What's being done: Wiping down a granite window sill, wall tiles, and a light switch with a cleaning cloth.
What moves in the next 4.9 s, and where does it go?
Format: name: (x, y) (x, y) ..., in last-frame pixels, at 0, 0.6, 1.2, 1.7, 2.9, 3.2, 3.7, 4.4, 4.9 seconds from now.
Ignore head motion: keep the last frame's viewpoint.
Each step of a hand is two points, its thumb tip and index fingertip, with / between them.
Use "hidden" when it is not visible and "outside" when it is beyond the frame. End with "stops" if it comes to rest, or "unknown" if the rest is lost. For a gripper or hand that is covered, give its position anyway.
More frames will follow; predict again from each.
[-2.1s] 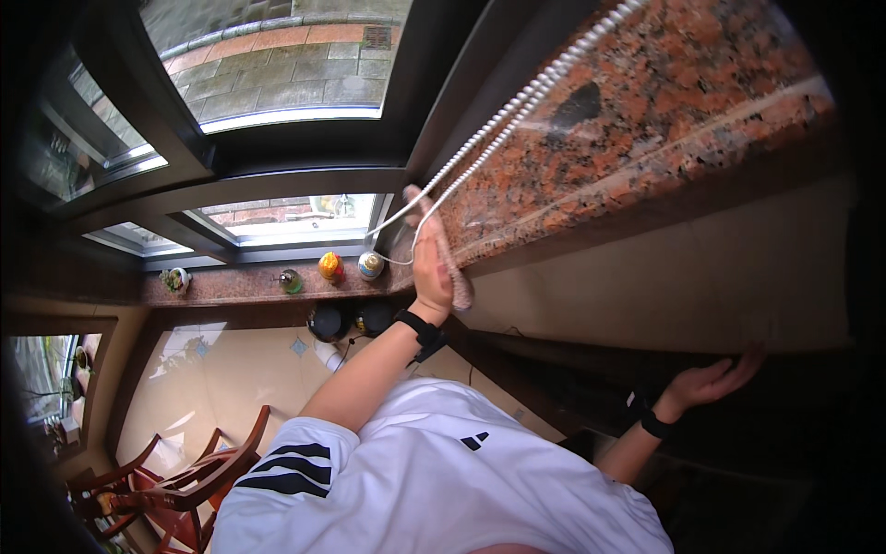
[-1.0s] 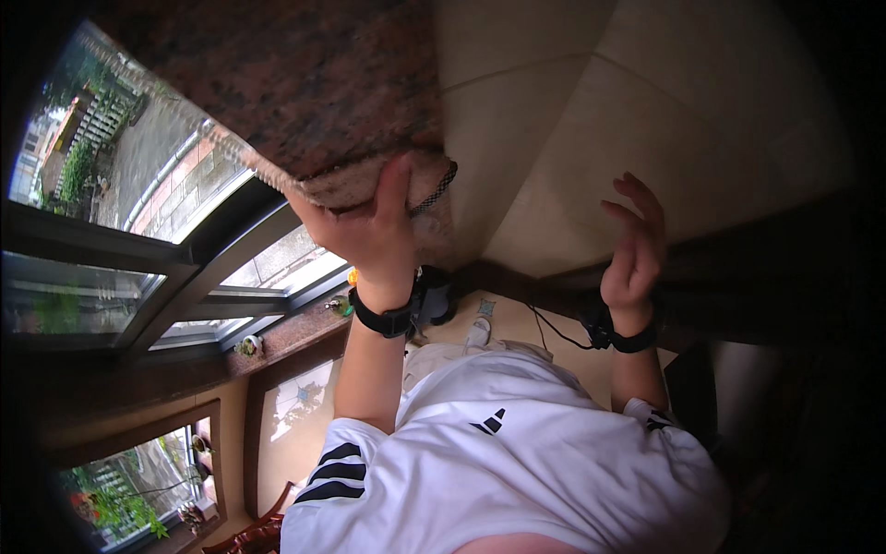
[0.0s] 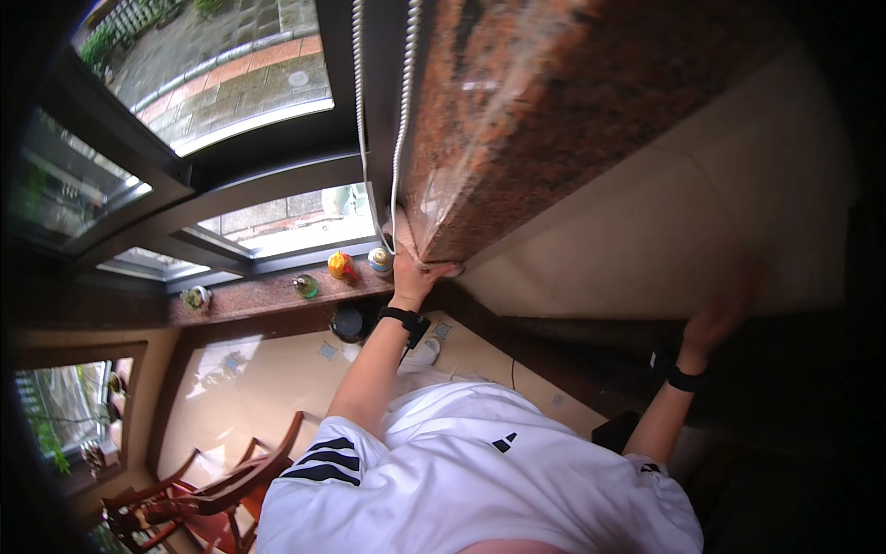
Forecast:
pink cleaning cloth: (413, 245) (418, 252) (411, 255) (411, 247) (437, 207) (421, 218) (415, 217) (407, 221) (409, 234)
left hand: (449, 258)/(419, 225) (449, 262)/(418, 225) (435, 261)/(412, 228) (454, 269)/(414, 233) (456, 297)/(447, 239) (447, 283)/(436, 230) (418, 261)/(431, 212) (417, 246)/(420, 213) (420, 250)/(418, 225)
right hand: (722, 288)/(741, 259) (707, 239)/(755, 222) (695, 232)/(753, 212) (715, 228)/(764, 219) unknown

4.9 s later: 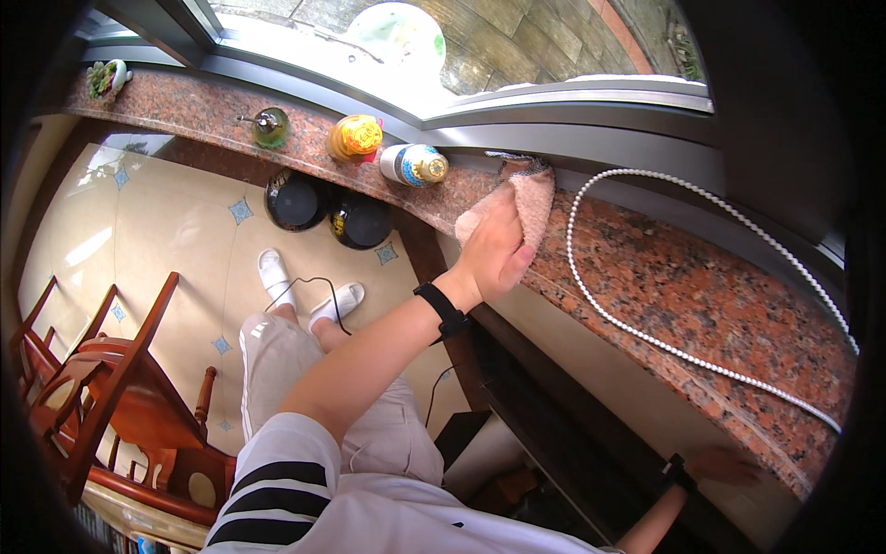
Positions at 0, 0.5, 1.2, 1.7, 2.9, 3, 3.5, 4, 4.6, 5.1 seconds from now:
pink cleaning cloth: (526, 201) (474, 192) (445, 199) (432, 211) (427, 210) (429, 213) (424, 211) (429, 216) (433, 224) (443, 229)
left hand: (537, 246)/(540, 195) (482, 219)/(482, 180) (446, 207)/(452, 181) (428, 199)/(432, 176) (425, 188)/(429, 176) (427, 187)/(431, 176) (419, 215)/(431, 203) (422, 229)/(432, 210) (423, 239)/(420, 210) (423, 250)/(424, 220)
right hand: (744, 445)/(764, 459) (745, 458)/(761, 473) (745, 451)/(763, 467) (724, 445)/(749, 462) (428, 297)/(444, 260) (424, 287)/(444, 252) (412, 238)/(432, 226) (434, 234)/(444, 229) (450, 245)/(462, 241) (468, 245)/(469, 242)

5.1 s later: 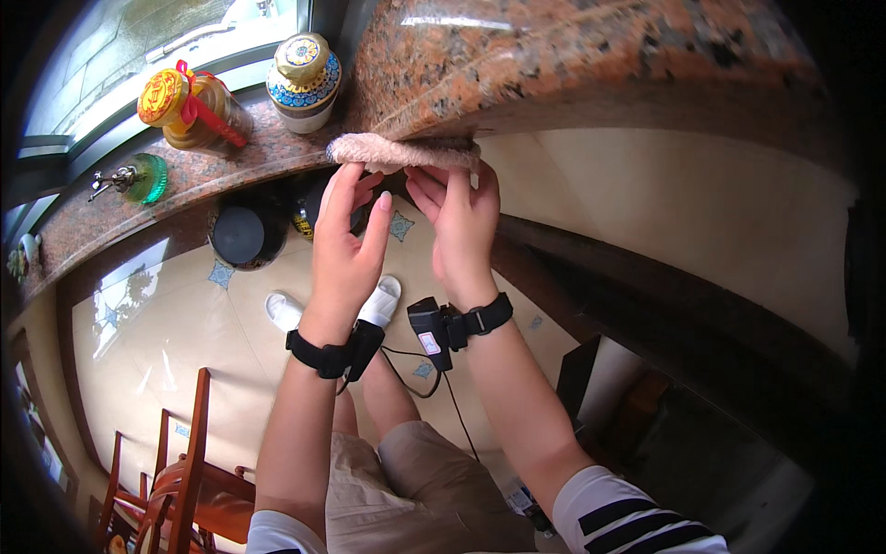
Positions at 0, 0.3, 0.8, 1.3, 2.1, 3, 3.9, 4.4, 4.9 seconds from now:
pink cleaning cloth: (401, 152) (402, 148) (412, 143) (427, 141) (418, 168) (401, 141) (396, 132) (422, 122) (448, 115)
left hand: (387, 199)/(365, 156) (384, 196)/(361, 153) (393, 189)/(369, 138) (401, 198)/(370, 132) (408, 205)/(393, 194) (379, 192)/(392, 155) (376, 170)/(385, 135) (385, 138)/(378, 113) (420, 104)/(400, 93)
right hand: (453, 153)/(457, 151) (462, 148)/(454, 147) (477, 134)/(461, 142) (490, 143)/(481, 132) (445, 163)/(448, 149) (408, 148)/(436, 140) (425, 140)/(448, 128) (478, 127)/(494, 111) (479, 135)/(500, 115)

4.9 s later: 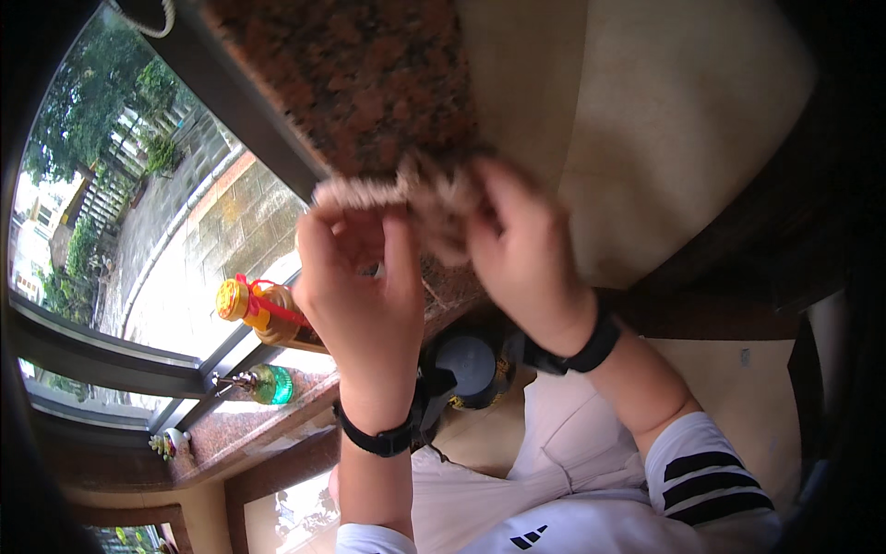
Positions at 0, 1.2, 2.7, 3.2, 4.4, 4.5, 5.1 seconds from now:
pink cleaning cloth: (422, 198) (421, 152) (466, 296) (466, 300) (408, 274) stops
left hand: (391, 207)/(367, 211) (374, 184)/(350, 214) (445, 305)/(440, 293) (444, 318)/(432, 318) (393, 333)/(359, 306) (392, 333)/(356, 305) (380, 303)/(348, 278)
right hand: (471, 194)/(464, 161) (469, 90)/(472, 57) (486, 275)/(491, 269) (488, 282)/(489, 268) (390, 291)/(405, 246) stops

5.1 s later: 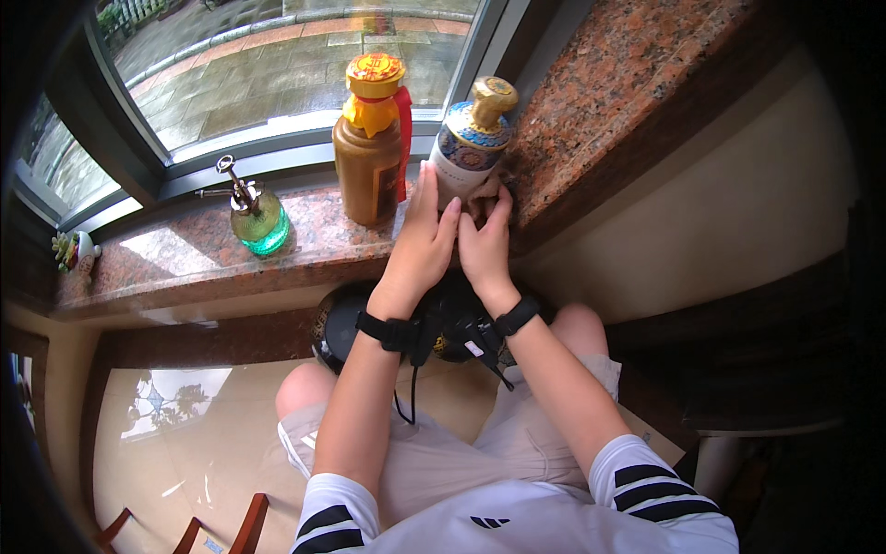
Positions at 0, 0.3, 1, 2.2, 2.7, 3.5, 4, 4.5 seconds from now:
pink cleaning cloth: (487, 197) (478, 191) (483, 175) (493, 226) (487, 183) (490, 224) (485, 179) (488, 233)
white and blue ceramic bottle with gold cap: (468, 145) (447, 147) stops
left hand: (458, 201)/(430, 162) (447, 207)/(409, 165) (463, 220)/(425, 174) (451, 237)/(419, 191) (460, 242)/(429, 194) (466, 238)/(438, 191) unknown
right hand: (460, 203)/(497, 174) (448, 209)/(482, 171) (454, 189)/(460, 175) (479, 246)/(482, 234) (468, 207)/(469, 192) (465, 254)/(477, 218) (467, 197)/(468, 189) (471, 263)/(480, 230)

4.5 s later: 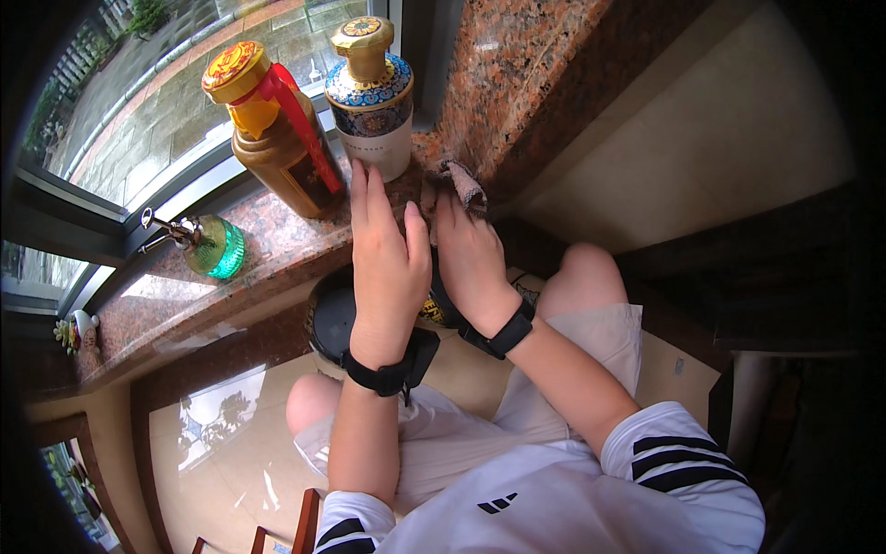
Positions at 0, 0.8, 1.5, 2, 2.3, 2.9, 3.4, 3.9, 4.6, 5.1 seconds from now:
pink cleaning cloth: (458, 188) (500, 155) (512, 246) (519, 189) (483, 203) (511, 196) (496, 200) (480, 201) (444, 190) (331, 240)
left hand: (409, 202)/(377, 161) (490, 229)/(479, 185) (473, 259)/(469, 245) (447, 249)/(444, 240) (437, 237)/(432, 232) (413, 238)/(408, 236) (404, 237)/(400, 236) (405, 243)/(401, 239) (398, 252)/(390, 252) (297, 257)/(298, 278)
right hand: (447, 226)/(448, 188) (487, 201)/(503, 147) (542, 223)/(523, 214) (502, 193)/(518, 180) (457, 219)/(472, 211) (482, 202)/(495, 200) (480, 204)/(489, 200) (455, 214)/(461, 198) (424, 222)/(431, 177) (331, 267)/(316, 231)

